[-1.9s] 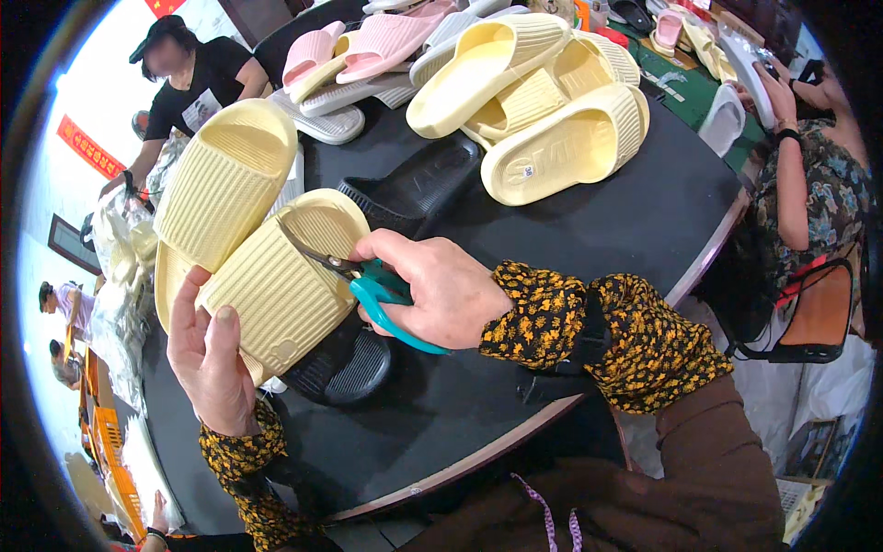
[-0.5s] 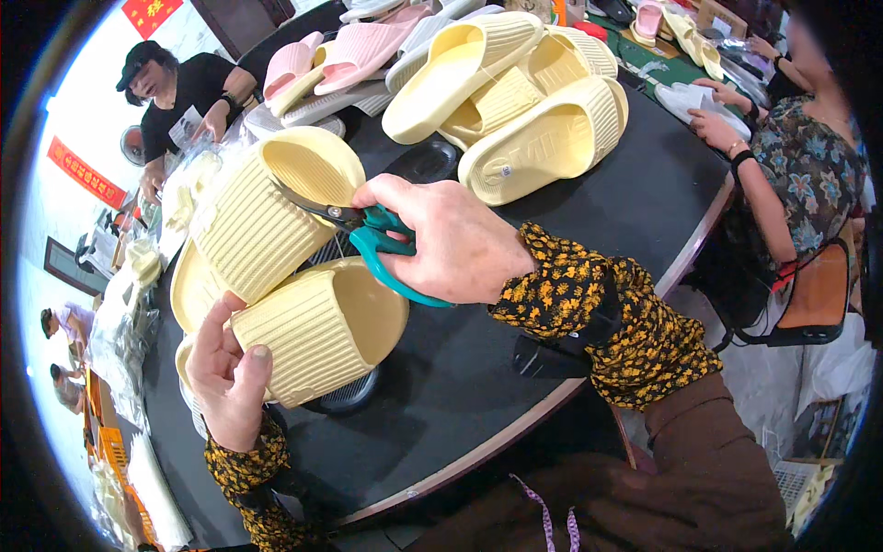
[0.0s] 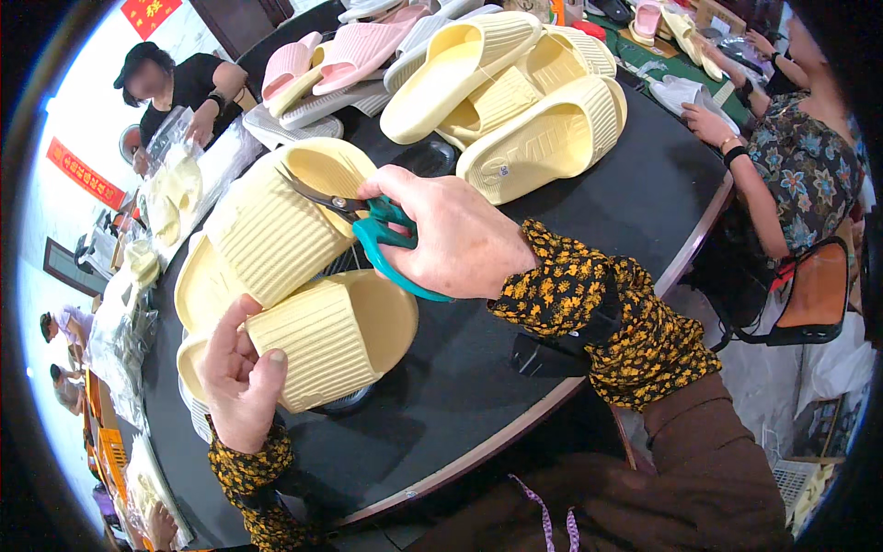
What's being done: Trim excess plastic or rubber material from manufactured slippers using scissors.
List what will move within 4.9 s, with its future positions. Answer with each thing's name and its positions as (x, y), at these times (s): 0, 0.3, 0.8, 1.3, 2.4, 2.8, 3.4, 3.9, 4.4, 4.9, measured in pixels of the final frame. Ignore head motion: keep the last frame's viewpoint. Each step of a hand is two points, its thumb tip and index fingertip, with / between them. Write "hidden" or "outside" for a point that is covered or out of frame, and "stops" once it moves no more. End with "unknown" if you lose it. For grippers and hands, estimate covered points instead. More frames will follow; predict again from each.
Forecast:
teal-handled scissors: (367, 221) (372, 217) (380, 185) (376, 195) (395, 135) (386, 159) (402, 179) (391, 183) (380, 187) (384, 182)
pair of yellow slippers: (290, 283) (294, 288) (299, 294) (303, 285) (392, 58) stops
pair of black slippers: (366, 262) (366, 262) (366, 262) (366, 262) (366, 262) (366, 262) (316, 315) (296, 229) (325, 226) (297, 262)
left hand: (273, 351)/(250, 294) (283, 356)/(262, 297) (276, 358)/(262, 304) (283, 329)/(277, 285) (308, 29)/(309, 41) (238, 212)/(236, 208) (284, 312)/(278, 296) (244, 235)/(254, 215) (296, 240)/(331, 191) (269, 260)/(275, 222)
right hand: (375, 240)/(375, 193) (376, 233)/(379, 191) (369, 210)/(387, 164) (369, 213)/(388, 180) (379, 151)/(399, 108) (371, 186)/(385, 147) (377, 204)/(387, 164) unknown

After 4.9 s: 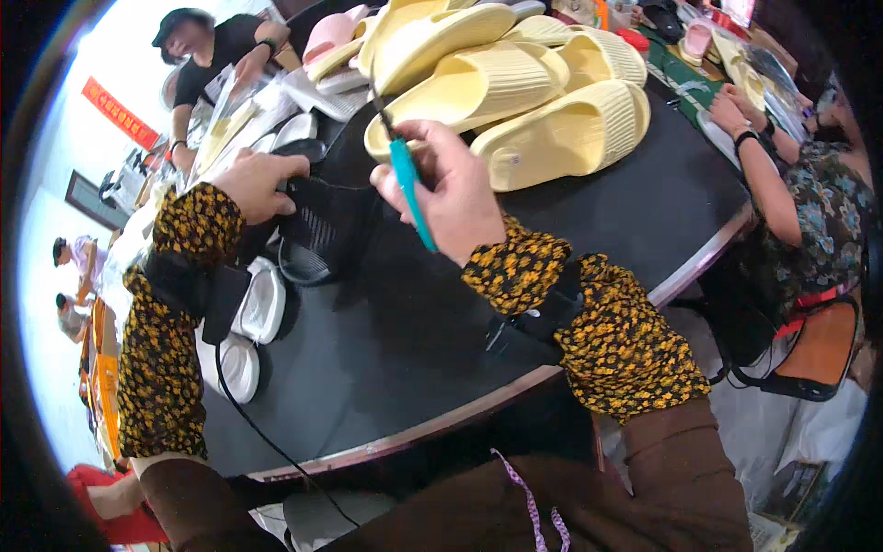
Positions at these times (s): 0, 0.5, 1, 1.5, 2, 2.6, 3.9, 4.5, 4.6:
teal-handled scissors: (399, 152) (402, 153) (397, 160) (397, 160) (397, 161) (381, 198) (398, 205) stops
pair of black slippers: (306, 214) (254, 227) (270, 266) (294, 299) (298, 281) (256, 187) (275, 155) (284, 150) (286, 150)
left hand: (285, 212)/(297, 177) (242, 221)/(237, 195) (259, 242)/(251, 249) (280, 310)/(278, 297) (283, 307)/(272, 281) (245, 196)/(241, 173) (252, 182)/(240, 150) (264, 188)/(250, 151) (267, 188)/(251, 150)
right hand: (377, 180)/(395, 141) (382, 183)/(399, 142) (380, 189)/(394, 150) (376, 190)/(394, 151) (379, 190)/(395, 151) (369, 227)/(376, 186) (398, 221)/(400, 185) stops

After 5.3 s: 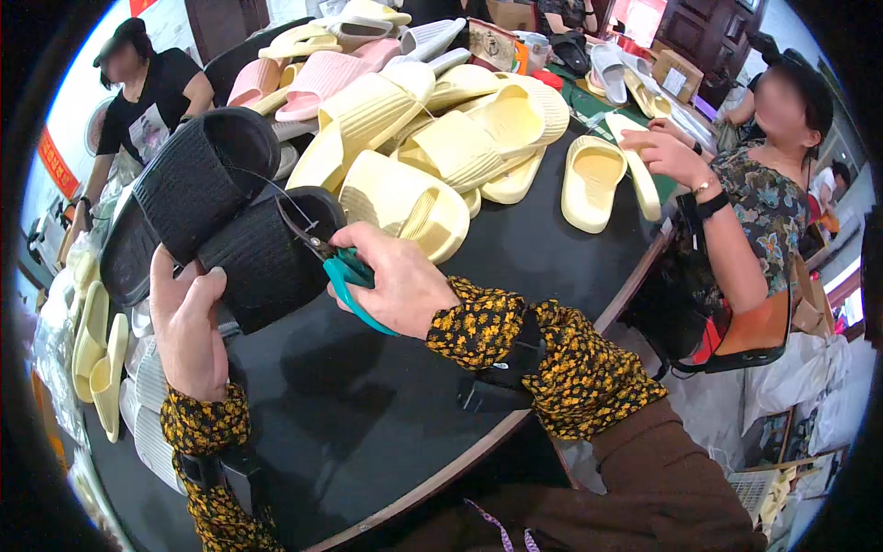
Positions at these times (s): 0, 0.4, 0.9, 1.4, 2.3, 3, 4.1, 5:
teal-handled scissors: (337, 262) (336, 254) (335, 264) (335, 263) (332, 251) (334, 255) (341, 241) (352, 229)
pair of black slippers: (229, 218) (237, 224) (247, 227) (255, 229) (257, 227) (254, 227) (268, 219) (268, 216)
left hand: (215, 276)/(192, 222) (221, 278)/(205, 224) (206, 256)/(208, 247) (207, 256)/(211, 244) (214, 256)/(219, 234) (216, 253)/(222, 229) (235, 258)/(235, 227) (243, 261)/(247, 226)
right hand: (337, 276)/(341, 244) (337, 278)/(345, 236) (337, 288)/(341, 245) (337, 287)/(338, 240) (335, 280)/(337, 234) (337, 275)/(338, 235) (337, 271)/(345, 219) (334, 261)/(350, 204)

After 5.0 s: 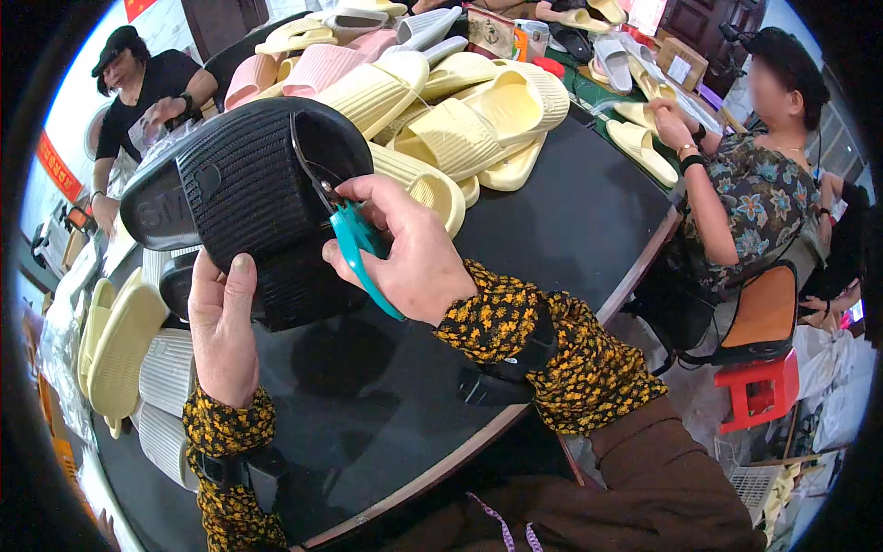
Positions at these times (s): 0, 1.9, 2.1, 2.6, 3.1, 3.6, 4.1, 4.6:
teal-handled scissors: (345, 221) (315, 261) (378, 224) (407, 172) (392, 197) (331, 218) (243, 334) (231, 342)
pair of black slippers: (259, 211) (311, 133) (567, 61) (575, 148) (456, 182) stops
pair of yellow slippers: (127, 345) (127, 345) (127, 345) (127, 345) (127, 345) (127, 345) (97, 387) (92, 378)
left hand: (239, 256)/(243, 222) (220, 195)/(224, 155) (374, 54)/(382, 38) (420, 127)/(419, 127) (169, 328)/(176, 310) (107, 410)/(98, 404) (107, 382)/(101, 364) (155, 416)/(142, 385)
right hand: (328, 253)/(343, 196) (324, 289)/(323, 200) (342, 268)/(366, 155) (386, 179)/(411, 118) (369, 233)/(369, 167) (309, 252)/(306, 203) (245, 370)/(215, 313) (236, 374)/(211, 325)

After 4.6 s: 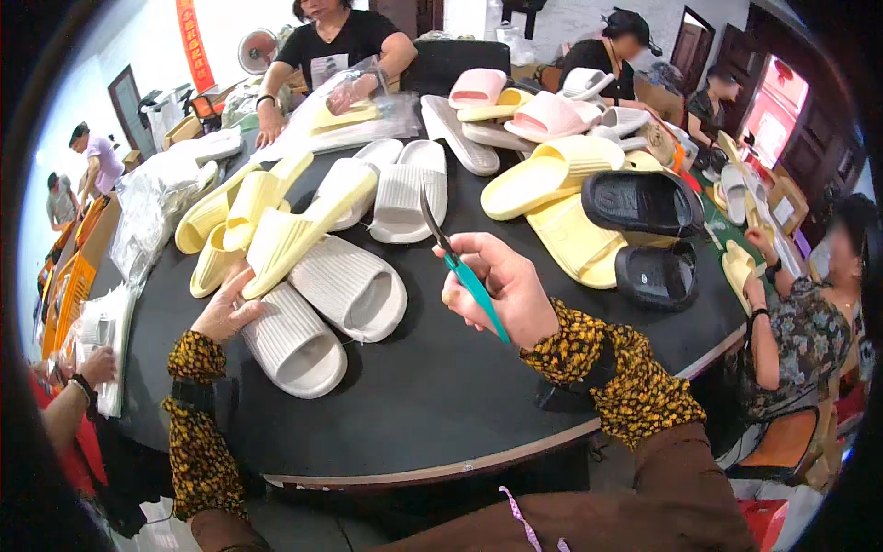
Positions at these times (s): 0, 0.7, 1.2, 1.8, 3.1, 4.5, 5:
teal-handled scissors: (459, 268) (491, 248) (497, 247) (505, 258) (492, 261) (516, 236) (495, 260)
pair of yellow slippers: (287, 218) (354, 221) (404, 233) (418, 230) (409, 240) (460, 202) (453, 174)
pair of light grey slippers: (320, 310) (412, 311) (467, 322) (456, 308) stops
left hand: (256, 299)/(255, 267) (381, 326)/(368, 280) (471, 351)/(455, 287) (314, 218)/(309, 204) (355, 223)/(353, 211) (378, 189)/(386, 171) (371, 180)/(380, 158)
right hand: (451, 291)/(444, 249) (474, 275)/(467, 230) (481, 270)/(477, 229) (495, 282)/(488, 241) (480, 280)/(479, 245) (499, 253)/(510, 221) (486, 283)/(500, 248)

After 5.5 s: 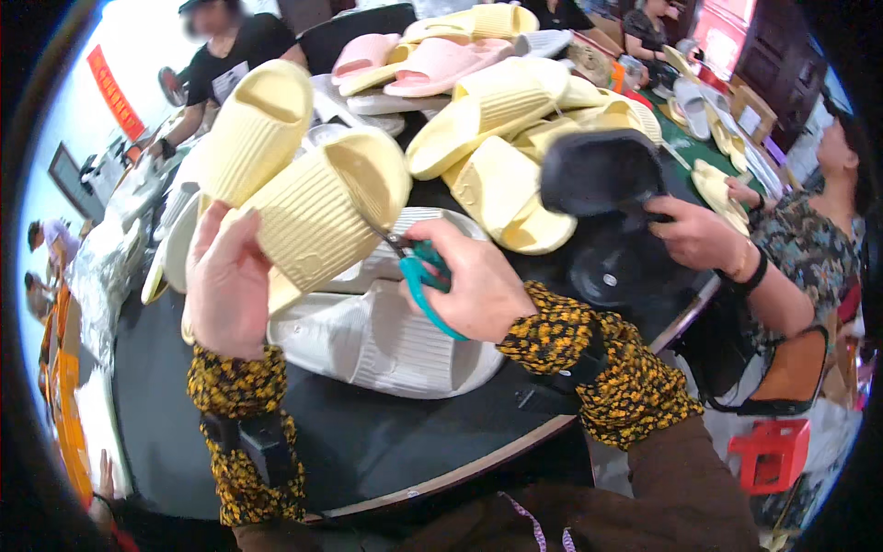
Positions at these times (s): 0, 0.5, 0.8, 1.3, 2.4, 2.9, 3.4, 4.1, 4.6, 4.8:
teal-handled scissors: (411, 259) (419, 262) (410, 260) (404, 255) (404, 254) (405, 247) (409, 240) (409, 235) (417, 229) (426, 222)
pair of yellow slippers: (290, 186) (264, 193) (290, 184) (305, 177) (322, 171) (319, 170) (338, 162) (350, 164) (349, 165) (328, 166)
left hand: (241, 215)/(245, 177) (248, 221)/(246, 178) (244, 219)/(247, 177) (240, 223)/(236, 180) (245, 228)/(232, 183) (241, 239)/(226, 187) (263, 256)/(242, 189) (276, 258)/(251, 191) (276, 273)/(246, 196) (284, 278)/(261, 201)
right hand: (406, 289)/(410, 240) (409, 285)/(415, 239) (408, 281)/(414, 240) (404, 283)/(410, 236) (408, 281)/(412, 233) (405, 274)/(413, 228) (408, 268)/(418, 214) (409, 266)/(419, 209) (415, 262)/(422, 196) (422, 254)/(429, 194)

